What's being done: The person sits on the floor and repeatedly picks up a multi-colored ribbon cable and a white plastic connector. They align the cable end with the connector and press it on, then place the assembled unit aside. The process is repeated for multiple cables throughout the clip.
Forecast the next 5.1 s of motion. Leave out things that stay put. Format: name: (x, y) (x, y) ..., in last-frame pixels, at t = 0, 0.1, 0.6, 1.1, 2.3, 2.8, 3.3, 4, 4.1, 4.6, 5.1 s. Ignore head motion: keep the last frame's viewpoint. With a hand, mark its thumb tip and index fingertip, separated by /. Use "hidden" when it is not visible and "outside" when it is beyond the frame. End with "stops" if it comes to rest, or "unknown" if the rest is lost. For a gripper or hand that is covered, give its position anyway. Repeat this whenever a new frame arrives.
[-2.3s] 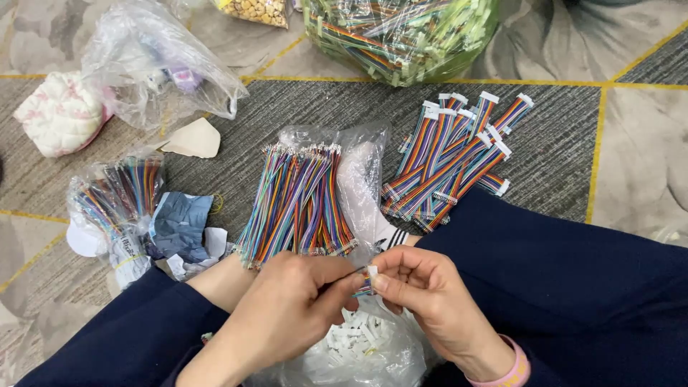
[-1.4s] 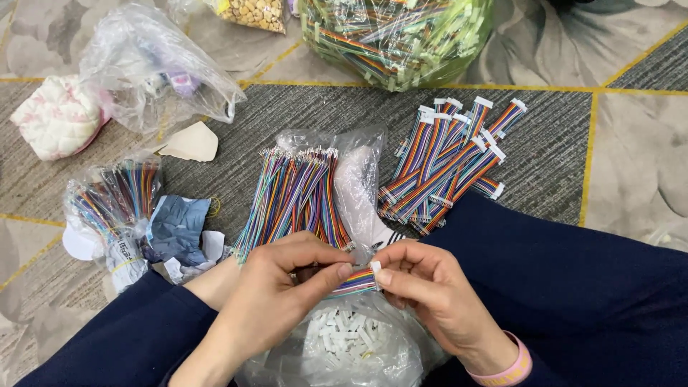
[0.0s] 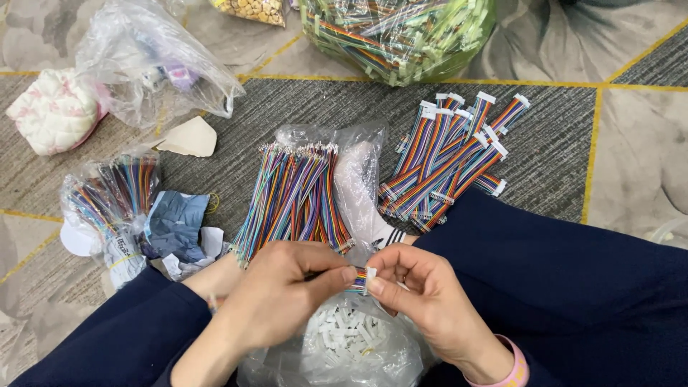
rainbow ribbon cable: (353, 281) (354, 281) (351, 282) (353, 284) (259, 307) (250, 317) (339, 245) (442, 176) stops
white plastic connector: (371, 277) (371, 277) (368, 279) (367, 279) (367, 279) (363, 278) (398, 224) (485, 140) stops
white plastic connector: hidden hidden hidden hidden hidden hidden hidden (460, 234) (449, 240) (439, 244) (431, 251)
left hand: (347, 279)/(348, 290) (348, 286)/(338, 301) (345, 286)/(331, 299) (348, 292)/(337, 302) (353, 288)/(344, 299) (344, 297)/(334, 299) (315, 263)/(322, 267) (322, 259)/(315, 230) (315, 259)/(302, 230) (302, 283)/(279, 242) (277, 269)/(261, 258)
right hand: (370, 286)/(366, 275) (370, 285)/(366, 274) (366, 291)/(361, 283) (367, 290)/(363, 282) (367, 286)/(361, 279) (364, 287)/(357, 275) (455, 213)/(449, 199) (465, 195)/(445, 201) (452, 205)/(431, 207) (435, 209)/(417, 213) (424, 214)/(404, 220)

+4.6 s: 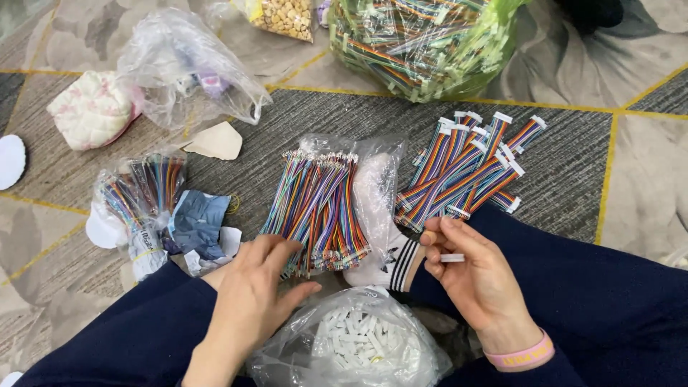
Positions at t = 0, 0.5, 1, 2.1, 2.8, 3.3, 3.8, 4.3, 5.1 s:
rainbow ribbon cable: hidden hidden (334, 236) (348, 227) (318, 258) (361, 351) (370, 359) (349, 347) (349, 342)
left hand: (316, 287)/(295, 246) (291, 272)/(275, 261) (352, 306)/(343, 283) (366, 286)/(379, 276) (282, 209)/(304, 204) (390, 311)/(400, 321) (389, 323)/(404, 333) (388, 291)/(400, 300) (383, 297)/(394, 303)
right hand: (450, 223)/(431, 226) (439, 227)/(418, 233) (378, 270)/(345, 282) (370, 313)/(363, 315) (363, 337)/(356, 341) (397, 281)/(383, 281) (398, 282)/(371, 295) (392, 266)/(377, 268) (395, 268)/(372, 275)

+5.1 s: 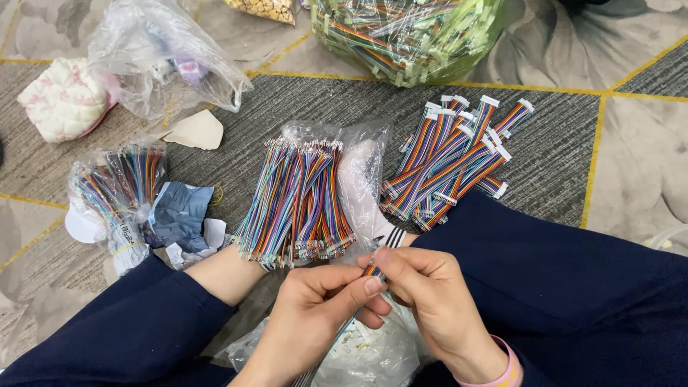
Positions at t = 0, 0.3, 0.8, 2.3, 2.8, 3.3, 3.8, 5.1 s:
rainbow ribbon cable: (339, 335) (293, 302) (357, 299) (297, 331) (347, 301) (346, 289) (345, 284) (304, 290)
white plastic connector: hidden (392, 250) hidden (367, 300) (365, 293) (361, 285) (361, 279) (363, 285)
left hand: (373, 289)/(384, 294) (306, 251)/(327, 252) (351, 312)/(364, 316) (341, 322)/(340, 336) (346, 315)/(339, 334) (349, 301)/(340, 322) (349, 296)/(337, 315) (341, 296)/(335, 312)
right hand: (385, 258)/(362, 266) (408, 255)/(383, 232) (372, 306)/(350, 285) (379, 307)/(363, 300) (376, 297)/(364, 288) (366, 295)/(358, 289) (364, 290)/(357, 281) (364, 293)/(360, 287)

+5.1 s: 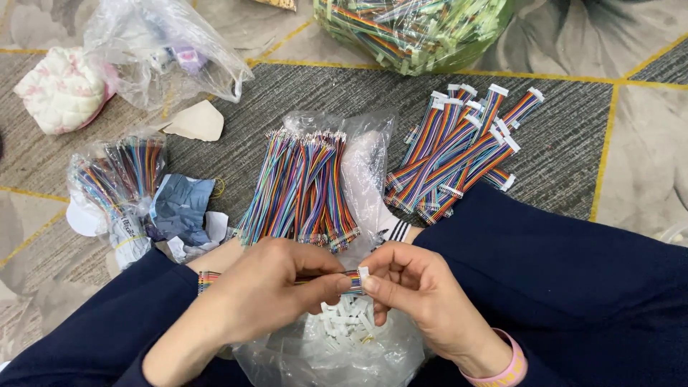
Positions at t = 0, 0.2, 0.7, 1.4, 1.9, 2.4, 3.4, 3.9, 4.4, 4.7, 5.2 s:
rainbow ribbon cable: (304, 281) (349, 282) (239, 296) (250, 310) (312, 278) (424, 170) (425, 160) stops
white plastic connector: (364, 276) (365, 273) (364, 276) (360, 272) (372, 259) (483, 123) (466, 126) stops
rainbow ribbon cable: hidden hidden hidden hidden hidden hidden hidden (274, 195) (398, 208) (435, 203) (361, 192)
handful of white connectors: hidden hidden hidden hidden hidden hidden hidden (347, 353) (384, 305) (405, 291) (399, 289)
left hand: (342, 287)/(336, 303) (343, 290)/(333, 304) (344, 285)/(328, 302) (342, 293)/(335, 296) (326, 292)/(323, 292) (402, 186)/(394, 166) (294, 274)/(277, 245) (203, 231)/(215, 231) (311, 260)/(316, 246) (347, 267)/(353, 258) (354, 282)/(373, 283)
right hand: (365, 284)/(361, 278) (365, 283)/(361, 277) (362, 287)/(359, 281) (363, 284)/(356, 272) (380, 270)/(368, 258) (365, 353)/(346, 348) (346, 336)/(341, 334) (322, 338)/(305, 334) (361, 276)/(344, 266) (366, 271)/(364, 299) (361, 289)/(369, 315)

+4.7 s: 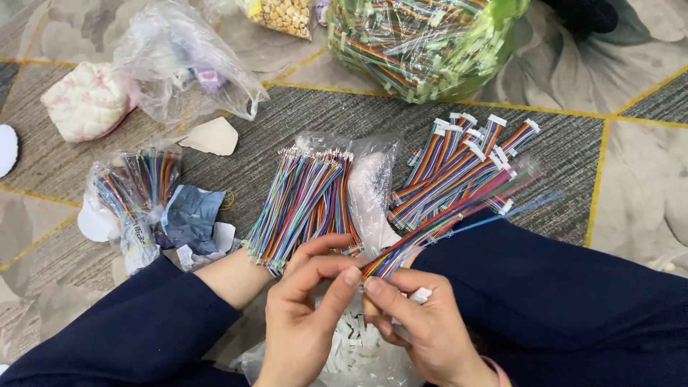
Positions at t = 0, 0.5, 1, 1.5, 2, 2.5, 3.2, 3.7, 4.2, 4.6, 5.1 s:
rainbow ribbon cable: (443, 223) (372, 209) (345, 213) (352, 213) (328, 228) (319, 248) (346, 352) (350, 347) stops
handful of white connectors: (413, 306) (406, 304) (400, 303) (401, 303) (406, 304) (397, 311) (433, 289) stops
left hand: (358, 280)/(363, 271) (364, 295)/(382, 297) (366, 291)/(374, 288) (365, 281)/(378, 274) (352, 273)/(365, 262) (306, 231)/(324, 223) (377, 312)/(385, 326) (383, 308)/(393, 316) stops
right hand: (374, 285)/(372, 313) (369, 303)/(377, 329) (369, 304)/(354, 303) (365, 303)/(353, 304) (368, 305)/(356, 306) (363, 317)/(353, 326) (383, 288)/(372, 289) (392, 291)/(385, 293) (396, 287)/(382, 284) (396, 287)/(381, 286) (390, 291)/(380, 288)

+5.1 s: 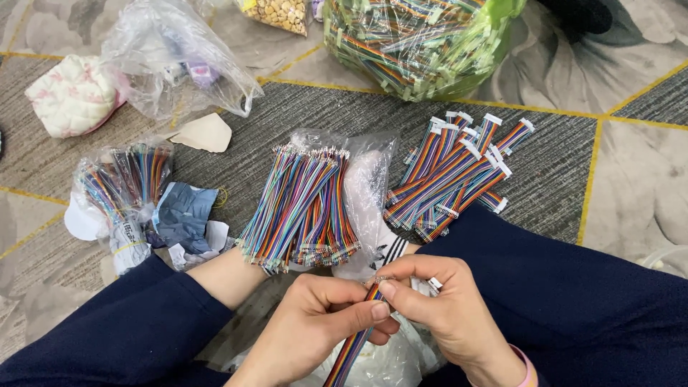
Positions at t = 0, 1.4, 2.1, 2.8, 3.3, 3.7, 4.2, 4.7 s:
rainbow ribbon cable: (350, 348) (351, 354) (340, 347) (371, 286) (370, 279) (310, 329) (358, 288) (359, 300)
handful of white connectors: (432, 285) (432, 283) (432, 294) (434, 290) (427, 306) (416, 296) (407, 308) hidden
left hand: (380, 310)/(391, 320) (382, 315)/(392, 326) (381, 298)/(394, 297) (381, 300)/(387, 308) (372, 290)/(384, 289) (340, 281)/(354, 279) (351, 299)/(362, 303) (353, 314)/(363, 319)
right hand: (386, 290)/(376, 287) (384, 281)/(375, 289) (391, 275)/(374, 280) (390, 272)/(374, 278) (421, 246)/(368, 267) (400, 260)/(375, 239) (393, 283)/(360, 270) (381, 301)/(383, 301)

